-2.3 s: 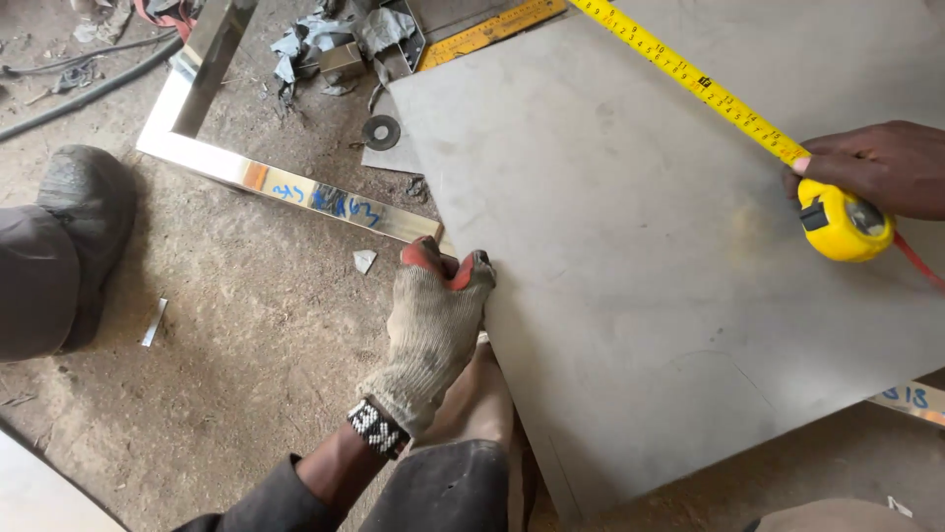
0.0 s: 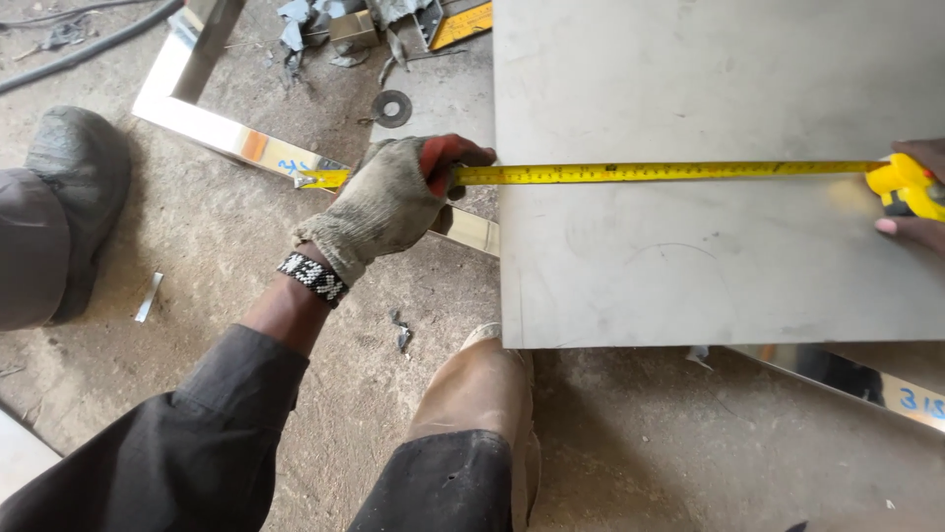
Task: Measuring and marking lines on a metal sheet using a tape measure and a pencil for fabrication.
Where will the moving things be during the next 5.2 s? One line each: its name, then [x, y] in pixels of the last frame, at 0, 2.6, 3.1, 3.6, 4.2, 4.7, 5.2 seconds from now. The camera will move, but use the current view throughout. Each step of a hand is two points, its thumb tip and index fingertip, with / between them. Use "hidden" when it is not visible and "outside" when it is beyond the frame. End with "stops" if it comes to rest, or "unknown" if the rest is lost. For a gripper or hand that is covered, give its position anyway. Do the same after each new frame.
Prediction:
yellow tape measure: [908, 188] [698, 202] [557, 207] [651, 201] [623, 207] stops
short orange pencil: hidden hidden [649, 216] [539, 207] [516, 211] [520, 201] [515, 209]
left hand: [448, 171]/[489, 162] [464, 205]/[495, 196] [455, 208]/[492, 207] [451, 209]/[485, 212] [455, 208]/[477, 215] stops

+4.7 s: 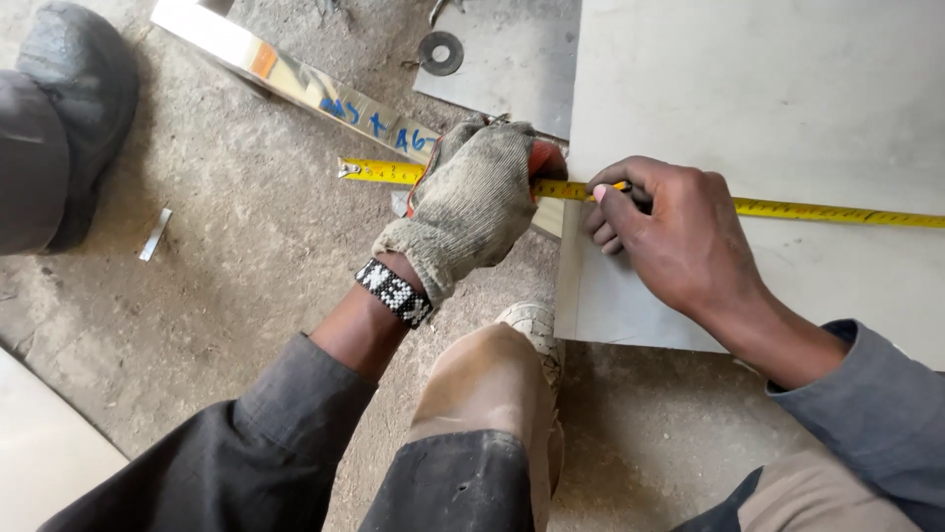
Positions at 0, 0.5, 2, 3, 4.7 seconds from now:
yellow tape measure: [746, 208] [740, 209] [683, 195] [722, 200] outside
short orange pencil: [617, 186] [609, 194] [841, 191] [903, 204] hidden
left hand: [533, 184]/[556, 195] [530, 184]/[552, 197] [511, 182]/[558, 168] [563, 178]/[576, 170] [592, 182]/[652, 166]
right hand: [600, 191]/[586, 205] [592, 195]/[581, 199] [794, 204]/[792, 194] [848, 210]/[851, 205] outside

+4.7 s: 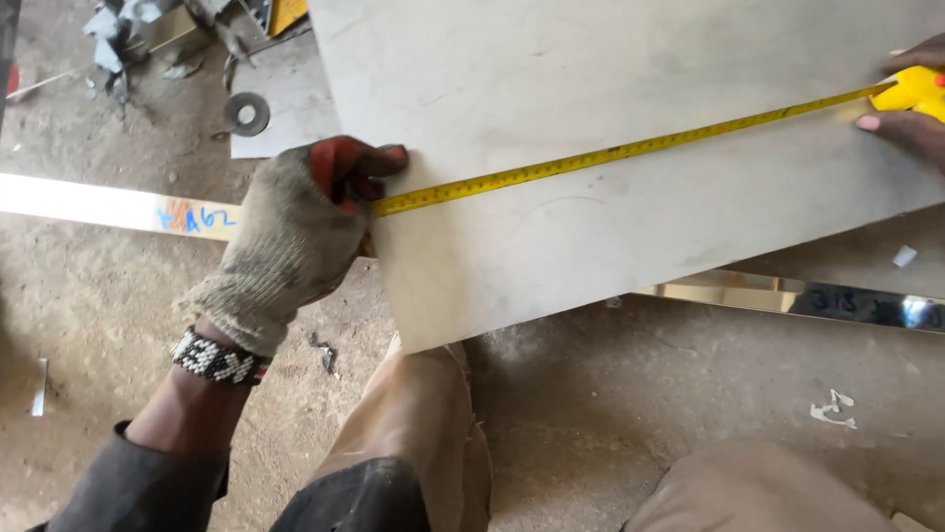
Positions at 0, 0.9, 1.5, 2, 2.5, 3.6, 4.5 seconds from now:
yellow tape measure: [912, 93] [669, 136] [585, 153] [588, 148] [601, 149] outside outside
short orange pencil: hidden [789, 90] [769, 83] [771, 82] [773, 82] hidden [801, 93]
left hand: [348, 201]/[401, 164] [356, 206]/[408, 172] [340, 210]/[395, 175] [334, 213]/[393, 182] [337, 213]/[396, 177] [689, 112]/[683, 95] [724, 96]/[724, 92]
right hand: [866, 125]/[896, 73] [755, 119]/[760, 87] [729, 112]/[736, 100] [739, 103]/[736, 93] [740, 113]/[737, 102] [744, 116]/[739, 111] [785, 104]/[767, 104]

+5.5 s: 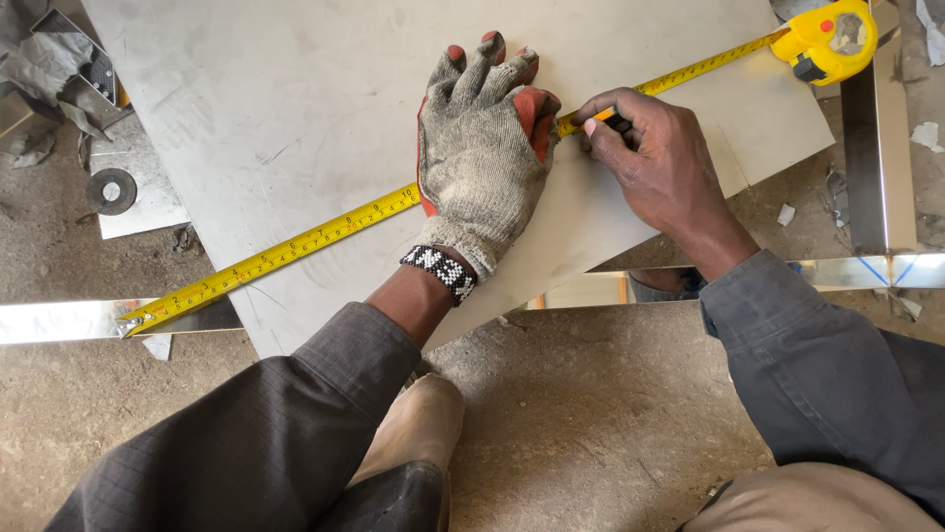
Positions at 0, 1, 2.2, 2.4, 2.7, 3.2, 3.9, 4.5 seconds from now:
yellow tape measure: [828, 43] [831, 47] [835, 54] [838, 57] [836, 59] [835, 61] [832, 61] [824, 61]
short orange pencil: [601, 115] [601, 111] [634, 108] [636, 110] [637, 110] [635, 111] [621, 114] [617, 117]
right hand: [589, 127]/[576, 122] [591, 121]/[579, 121] [623, 110]/[606, 112] [626, 109]/[608, 111] [625, 111]/[607, 111] [622, 113]/[603, 113] [603, 119]/[595, 122] [613, 118]/[601, 138]

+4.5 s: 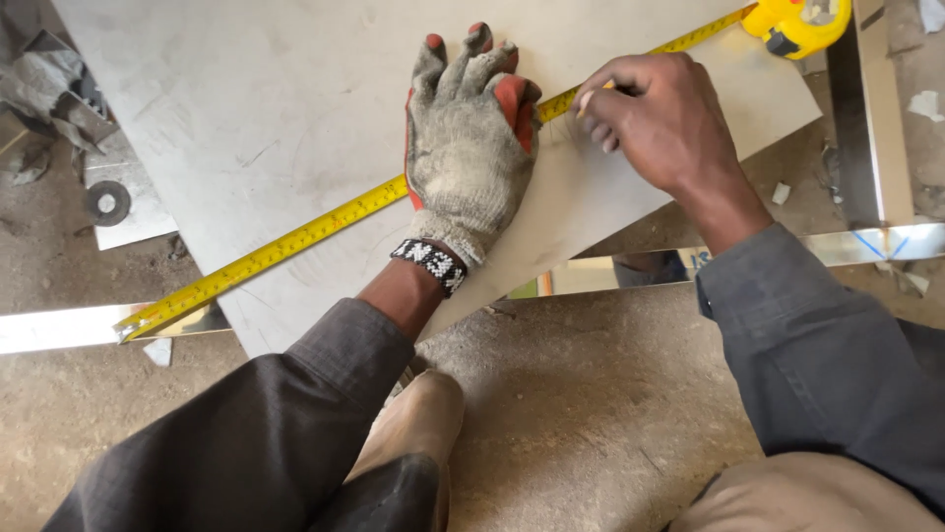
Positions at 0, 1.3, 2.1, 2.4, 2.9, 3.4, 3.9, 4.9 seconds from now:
large grey metal sheet: [413, 103] [413, 103] [413, 103] [413, 103] [429, 107] [429, 65] [512, 124] [512, 124]
yellow tape measure: [800, 24] [794, 33] [771, 139] [765, 231] [746, 180] [730, 135] [645, 117] outside
short orange pencil: [596, 95] hidden hidden hidden hidden hidden [614, 59] outside
left hand: [532, 97]/[533, 94] [532, 100]/[534, 97] [638, 83]/[653, 72] unknown
right hand: [592, 96]/[582, 118] [807, 16]/[846, 13] [745, 137]/[749, 107] [695, 182]/[689, 209] [705, 117]/[704, 138] [637, 67]/[644, 100] [576, 72]/[597, 98] outside

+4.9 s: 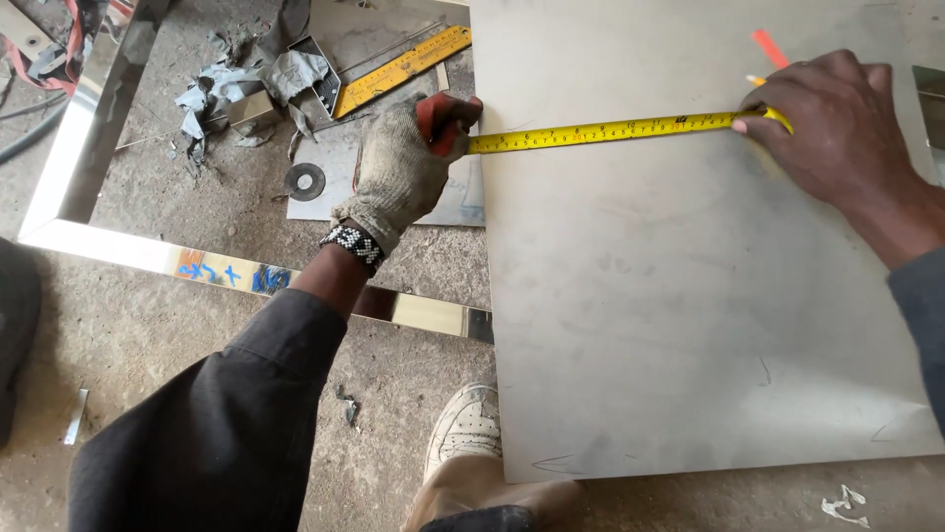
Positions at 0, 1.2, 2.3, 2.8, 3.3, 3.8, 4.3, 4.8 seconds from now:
yellow tape measure: [775, 115] [813, 126] [792, 126] [788, 128] [790, 126] [790, 127] [620, 123] [821, 119]
short orange pencil: [759, 81] [621, 72] [506, 122] [501, 126] [507, 124] [630, 119] [741, 114] [843, 110]
left hand: [457, 130]/[477, 113] [458, 122]/[486, 125] [448, 141]/[486, 129] [444, 144]/[485, 126] [452, 138]/[486, 127] [442, 146]/[480, 127] [457, 123]/[486, 111] [463, 118]/[495, 120]
right hand: [743, 122]/[749, 124] [603, 79]/[584, 73] [496, 128]/[487, 135] [490, 129]/[485, 137] [496, 125]/[489, 139] [510, 141]/[515, 162] [724, 103]/[734, 58] [783, 136]/[810, 106]

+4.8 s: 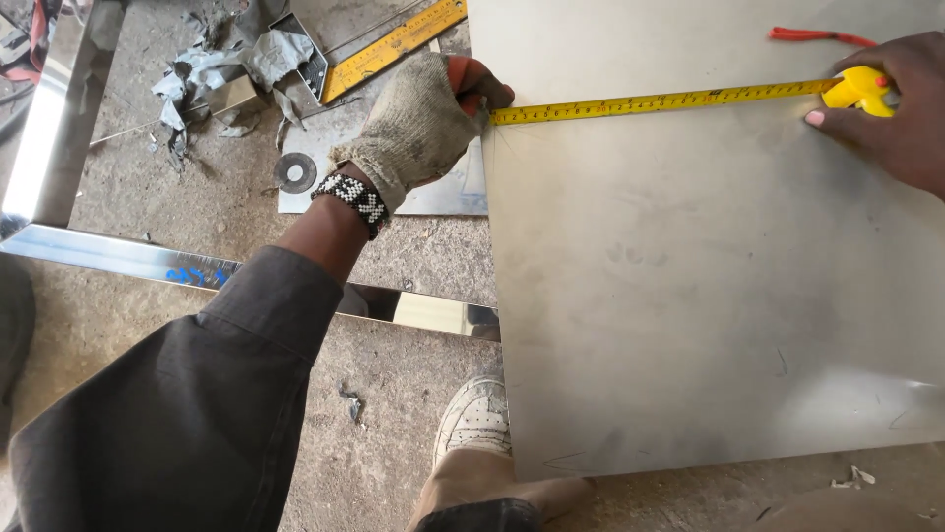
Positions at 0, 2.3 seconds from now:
yellow tape measure: [864, 92] [751, 88]
short orange pencil: [880, 80] outside
right hand: [812, 110]/[843, 76] [938, 114]/outside

